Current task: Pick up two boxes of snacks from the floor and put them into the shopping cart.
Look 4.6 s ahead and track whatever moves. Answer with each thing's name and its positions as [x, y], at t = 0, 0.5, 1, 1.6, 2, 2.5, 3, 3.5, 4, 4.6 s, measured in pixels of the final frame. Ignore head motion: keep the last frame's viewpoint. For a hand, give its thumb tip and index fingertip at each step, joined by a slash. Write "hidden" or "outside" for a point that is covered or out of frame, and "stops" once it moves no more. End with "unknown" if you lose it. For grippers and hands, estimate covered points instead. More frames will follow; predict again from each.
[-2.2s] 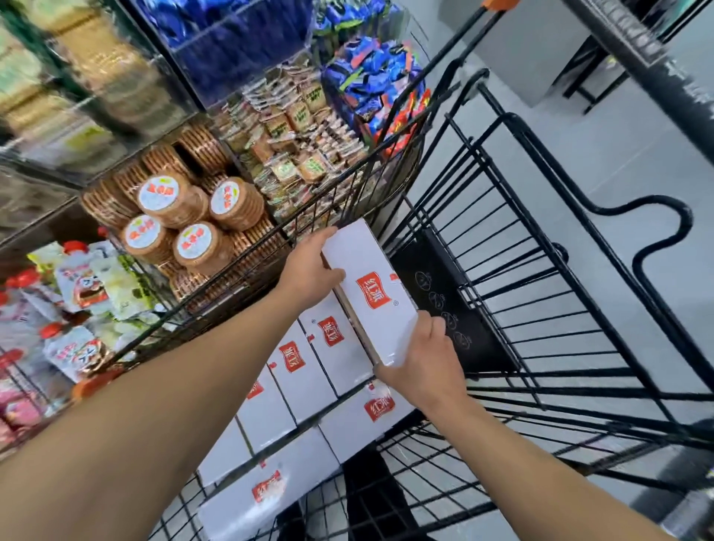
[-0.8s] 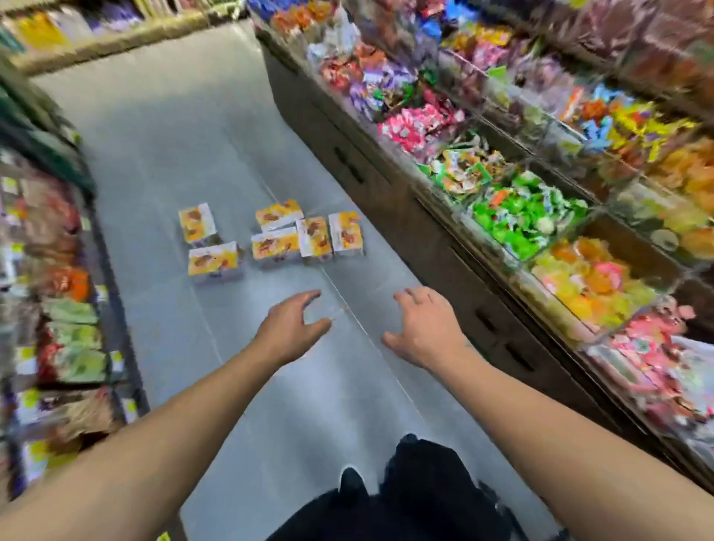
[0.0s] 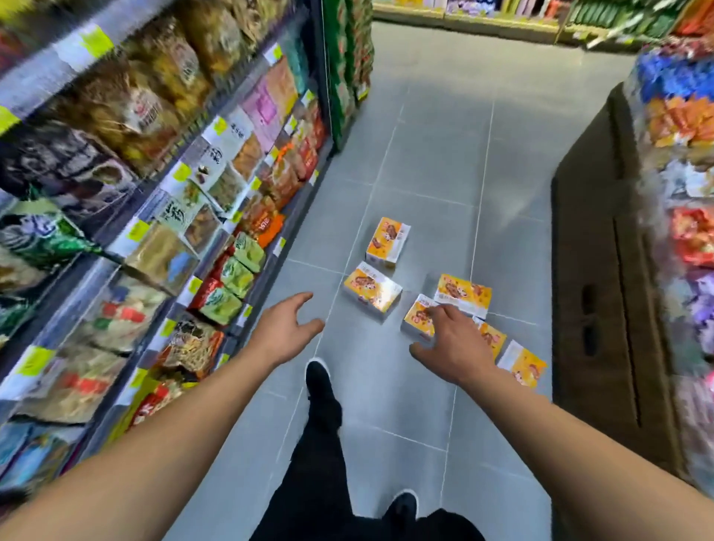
yellow and white snack box: [373, 289] [373, 289] [373, 289] [371, 282] [371, 255] [378, 199] [396, 182] [415, 196] [440, 511] outside
left hand: [323, 316]/[310, 288] [320, 231]/[315, 221] [337, 262]/[333, 253] [354, 279]/[352, 274] [356, 243]/[350, 238] [386, 191]/[395, 140] [373, 183]/[382, 140] [387, 155]/[417, 153] [437, 431]/[510, 438] outside
right hand: [413, 341]/[429, 306] [378, 258]/[393, 247] [375, 290]/[389, 285] [378, 291]/[380, 296] [385, 263]/[387, 272] [392, 200]/[405, 167] [422, 184]/[435, 162] [434, 231]/[474, 225] outside unknown

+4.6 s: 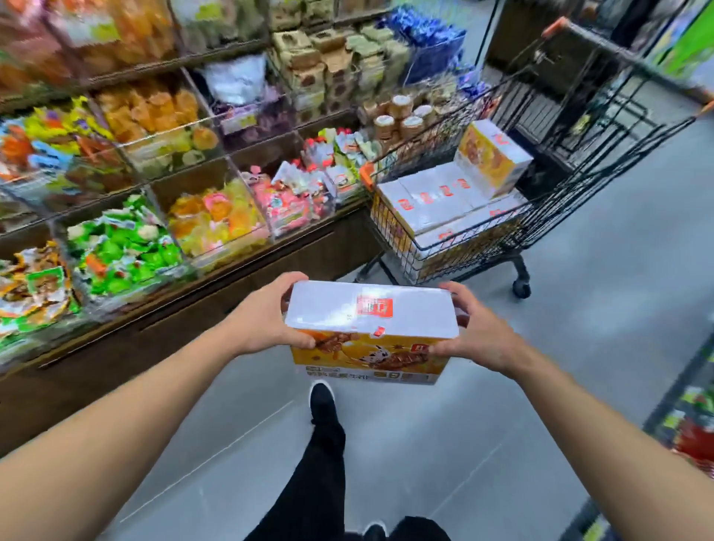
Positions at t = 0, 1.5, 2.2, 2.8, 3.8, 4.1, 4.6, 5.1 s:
yellow and white snack box: [370, 331] [485, 150] [485, 154] stops
left hand: [318, 342]/[314, 280] [467, 124]/[480, 106] [472, 131]/[469, 116] [446, 144]/[435, 136] [93, 512]/[63, 540] outside outside outside
right hand: [427, 354]/[435, 289] [497, 160]/[519, 145] [498, 168]/[514, 156] [462, 154]/[472, 141] [163, 416]/[132, 400] [14, 536]/outside outside outside

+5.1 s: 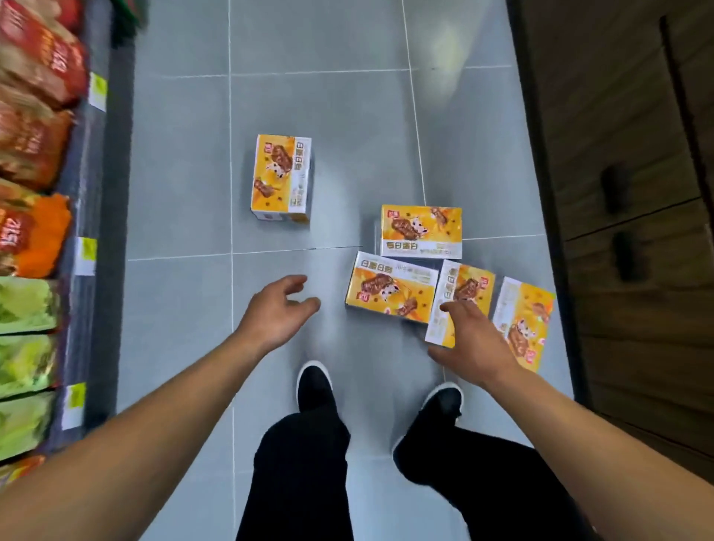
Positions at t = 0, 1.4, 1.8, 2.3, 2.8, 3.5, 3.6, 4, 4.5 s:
yellow and white snack box: [392, 288] [370, 267] [379, 296] [556, 459] hidden hidden hidden hidden hidden
left hand: [320, 297]/[310, 274] [338, 264]/[330, 250] [376, 286]/[386, 169] unknown
right hand: [428, 342]/[440, 301] [397, 308]/[407, 290] [433, 299]/[475, 193] unknown

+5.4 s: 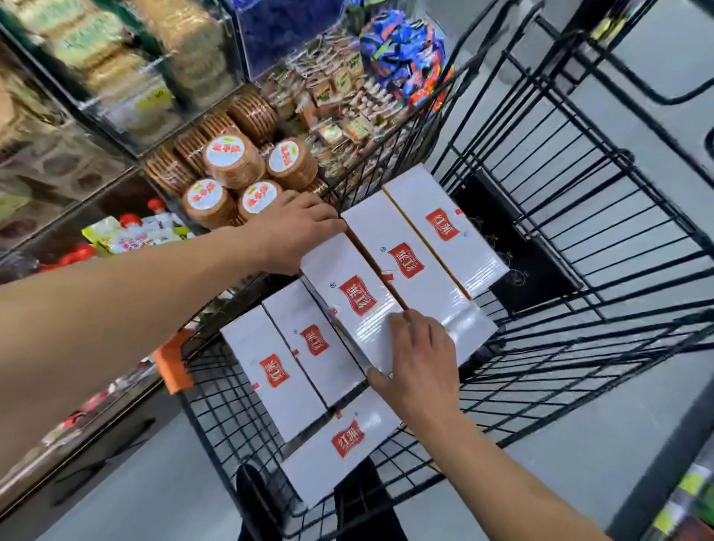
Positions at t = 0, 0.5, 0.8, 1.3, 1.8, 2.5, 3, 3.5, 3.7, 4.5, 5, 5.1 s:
yellow and white snack box: [356, 299] [359, 286] stops
left hand: [301, 248]/[342, 219] [315, 311]/[323, 260] [242, 381]/[219, 324] outside unknown
right hand: [373, 373]/[395, 324] [364, 358]/[389, 320] [266, 401]/[279, 340] outside outside unknown

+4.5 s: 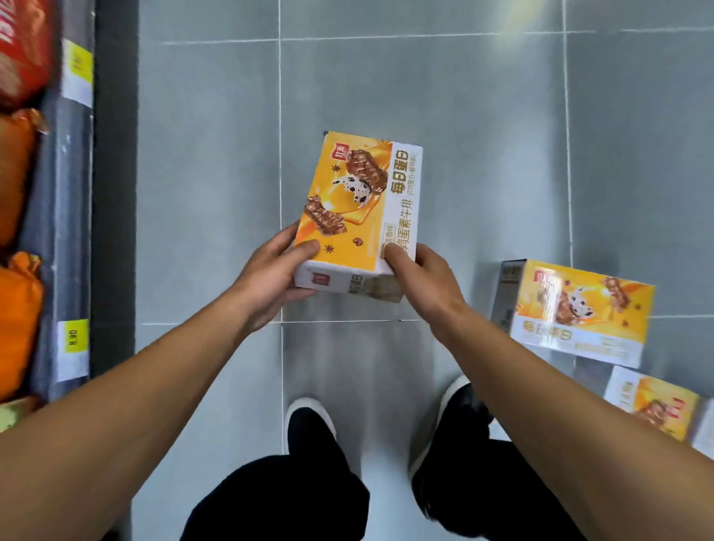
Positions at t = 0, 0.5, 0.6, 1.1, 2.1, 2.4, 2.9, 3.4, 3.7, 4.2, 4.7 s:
yellow and white snack box: [359, 212] [599, 255] hidden hidden hidden hidden hidden hidden hidden hidden hidden

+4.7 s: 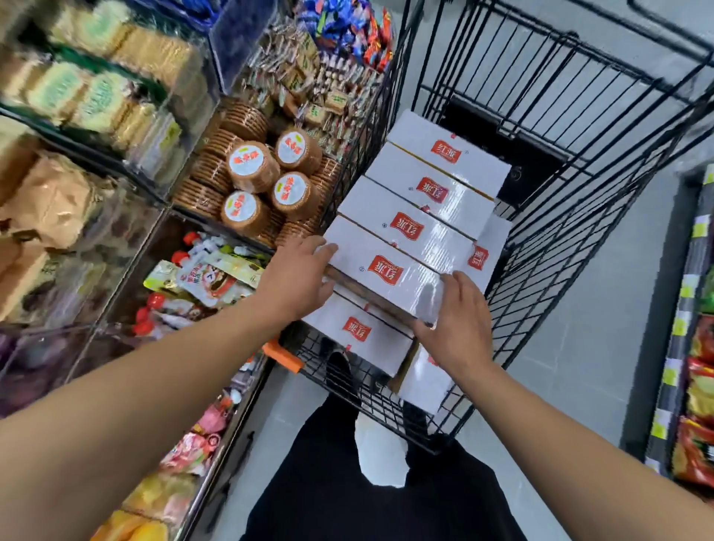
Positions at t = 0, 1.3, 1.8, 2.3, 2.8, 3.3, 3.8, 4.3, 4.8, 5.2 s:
yellow and white snack box: [384, 270] hidden hidden hidden hidden hidden hidden hidden hidden [374, 300]
left hand: [327, 289]/[328, 249] outside outside outside outside outside outside outside outside outside
right hand: [416, 323]/[441, 279] outside outside outside outside outside outside outside outside outside

